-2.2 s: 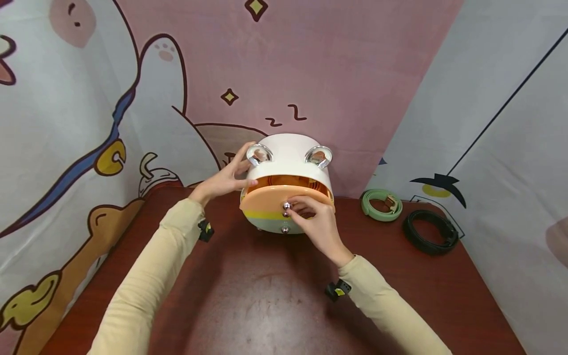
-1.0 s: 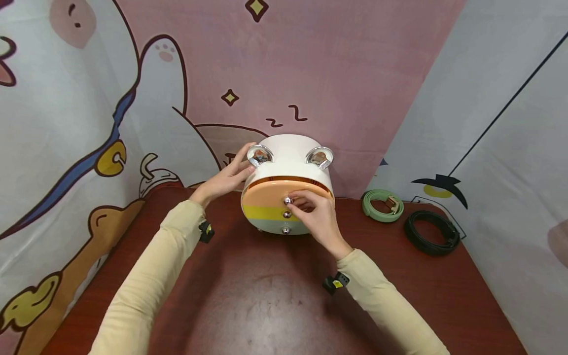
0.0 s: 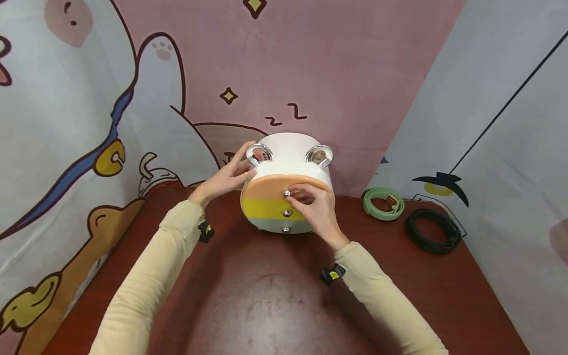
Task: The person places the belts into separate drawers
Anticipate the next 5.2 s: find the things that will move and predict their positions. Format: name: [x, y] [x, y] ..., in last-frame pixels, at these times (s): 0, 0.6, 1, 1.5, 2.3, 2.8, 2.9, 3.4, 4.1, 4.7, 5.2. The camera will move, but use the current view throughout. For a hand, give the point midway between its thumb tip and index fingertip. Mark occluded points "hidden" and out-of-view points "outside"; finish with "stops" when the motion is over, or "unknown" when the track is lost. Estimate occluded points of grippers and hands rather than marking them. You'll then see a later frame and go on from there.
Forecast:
left hand: [260, 156] [265, 155] [269, 152] [271, 153] stops
right hand: [294, 194] [293, 194] [293, 194] [292, 194] [296, 202] [299, 206] [299, 207] [301, 214] [295, 218] [293, 216] [291, 215]

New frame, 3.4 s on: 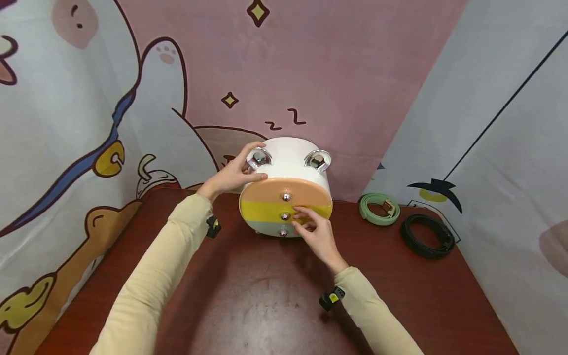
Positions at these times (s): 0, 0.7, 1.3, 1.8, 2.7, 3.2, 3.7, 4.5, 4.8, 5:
right hand: [299, 217] [294, 221] [292, 218] [289, 217] [289, 223] unknown

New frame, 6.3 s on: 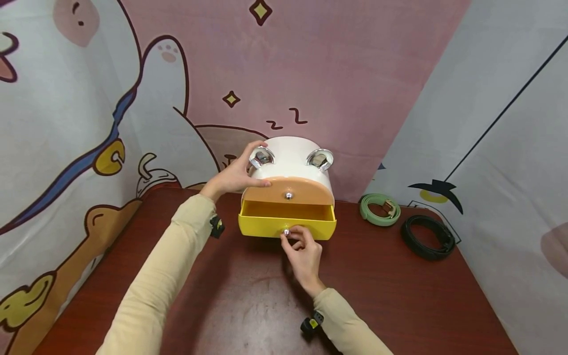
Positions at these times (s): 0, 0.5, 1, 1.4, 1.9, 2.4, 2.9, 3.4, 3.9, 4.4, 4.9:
yellow drawer: [287, 220] [286, 222] [288, 224] [287, 225] [287, 227] [287, 229] [288, 230] [287, 232] stops
right hand: [292, 235] [290, 240] [292, 243] [292, 247] [291, 250] [292, 256] [292, 256] [290, 259] [291, 263] [289, 266] [291, 269]

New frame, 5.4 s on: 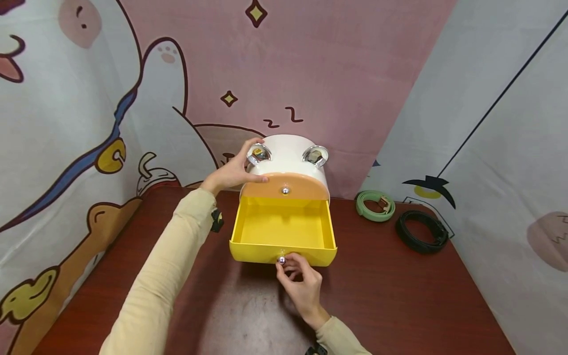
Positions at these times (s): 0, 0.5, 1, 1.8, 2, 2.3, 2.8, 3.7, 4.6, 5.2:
right hand: [288, 263] [292, 266] [310, 265] [345, 242] [349, 238] [352, 233] [354, 223] [361, 225] [388, 215] [394, 211]

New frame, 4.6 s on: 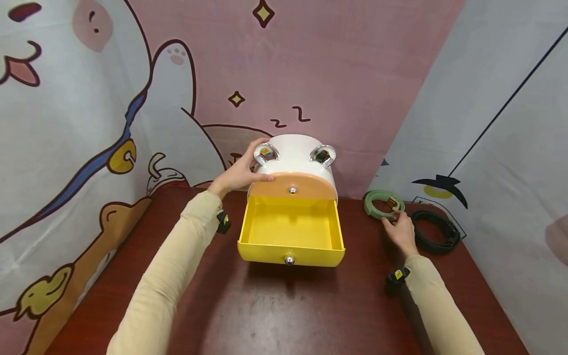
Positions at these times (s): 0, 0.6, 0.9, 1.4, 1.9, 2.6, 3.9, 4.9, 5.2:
coiled green belt: [384, 205] [384, 204] [383, 203] [375, 206] [367, 207] [364, 213] [361, 223] [364, 217] [364, 217]
right hand: [397, 215] [403, 212] [400, 211] [396, 213] [387, 209] [386, 212] [383, 218] [388, 214] [388, 213]

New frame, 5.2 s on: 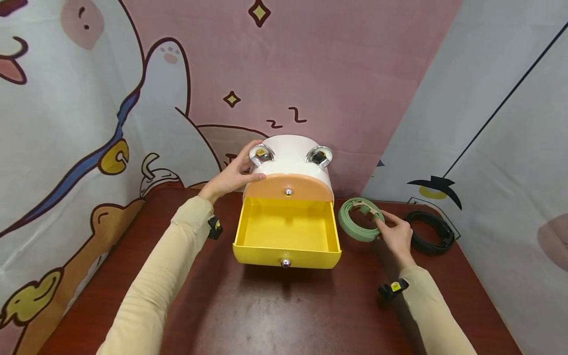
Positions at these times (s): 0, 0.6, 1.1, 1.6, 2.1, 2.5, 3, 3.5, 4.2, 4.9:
coiled green belt: [361, 219] [360, 220] [363, 212] [357, 212] [337, 217] [323, 219] [308, 220] [303, 223] [300, 227] [293, 228]
right hand: [384, 215] [384, 214] [389, 206] [382, 204] [363, 208] [348, 208] [332, 209] [325, 211] [321, 213] [314, 213]

